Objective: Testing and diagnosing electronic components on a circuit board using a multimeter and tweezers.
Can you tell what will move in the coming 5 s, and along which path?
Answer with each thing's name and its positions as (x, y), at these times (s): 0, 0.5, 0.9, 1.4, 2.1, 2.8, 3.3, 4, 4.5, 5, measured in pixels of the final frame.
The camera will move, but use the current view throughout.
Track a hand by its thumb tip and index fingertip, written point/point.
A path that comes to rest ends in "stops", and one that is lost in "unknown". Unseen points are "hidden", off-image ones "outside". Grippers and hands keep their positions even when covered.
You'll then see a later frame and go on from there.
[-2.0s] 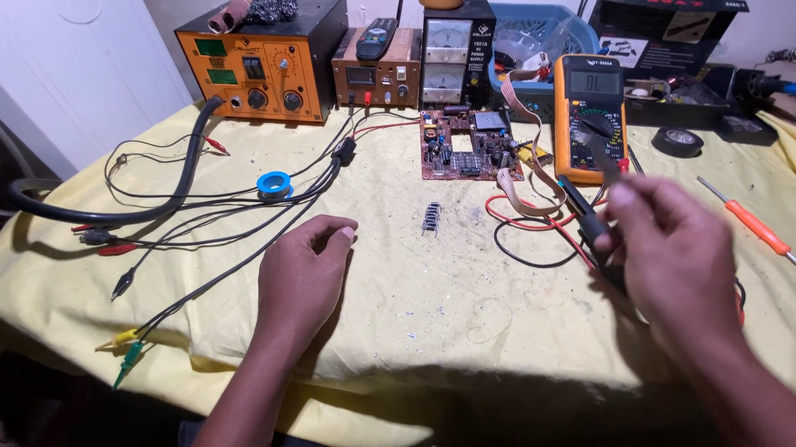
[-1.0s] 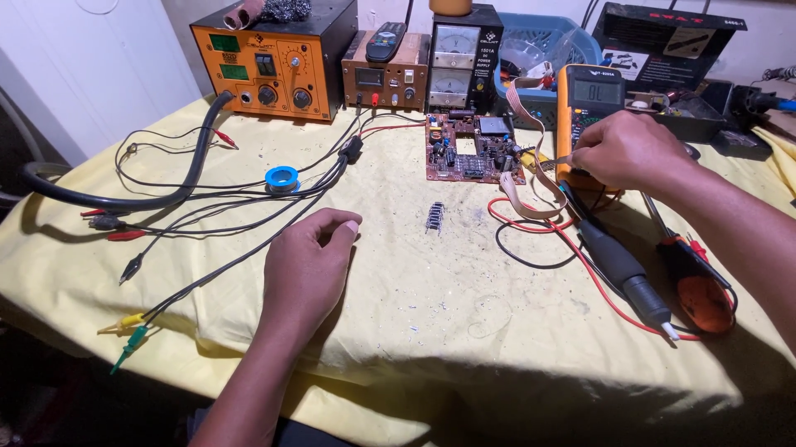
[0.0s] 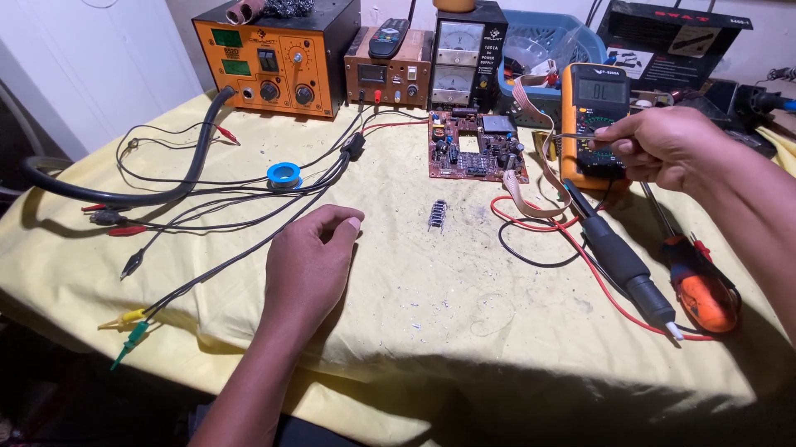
curved metal tweezers: (590, 135) (595, 135) (587, 132) (615, 115) (519, 193) (497, 176) (490, 183) (512, 181) (498, 258) (499, 258)
small yellow transformer: (544, 144) (550, 140) (550, 120) (566, 91) (468, 167) (447, 174) (443, 186) stops
right hand: (603, 130)/(594, 144) (605, 134)/(604, 146) (617, 130)/(604, 147) (631, 114)/(624, 116) (535, 202)/(527, 194) (525, 169)/(506, 165) (512, 181)/(499, 171) (529, 183)/(527, 178) (516, 272)/(515, 286) (515, 271)/(514, 286)

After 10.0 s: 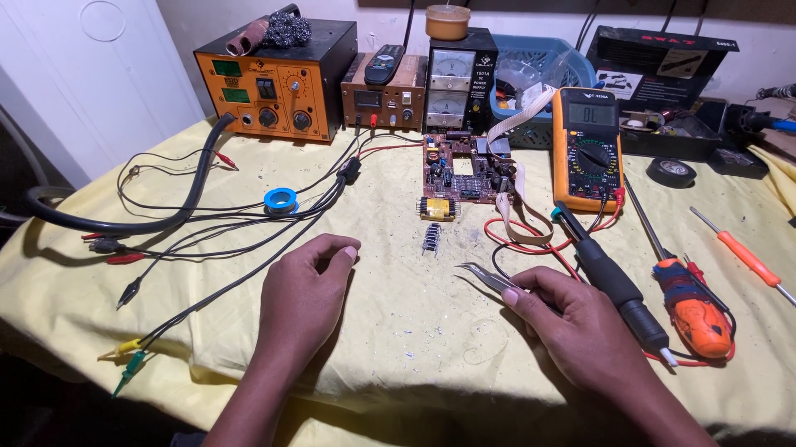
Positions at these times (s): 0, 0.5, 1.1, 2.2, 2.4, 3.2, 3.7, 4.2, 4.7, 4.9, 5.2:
left hand: (347, 252)/(361, 253) (347, 253)/(362, 254) (347, 253)/(361, 252) (347, 254)/(362, 254) (347, 254)/(362, 253) (347, 254)/(361, 253) (348, 253)/(362, 252) (398, 219)/(399, 207) (424, 206)/(416, 196) stops

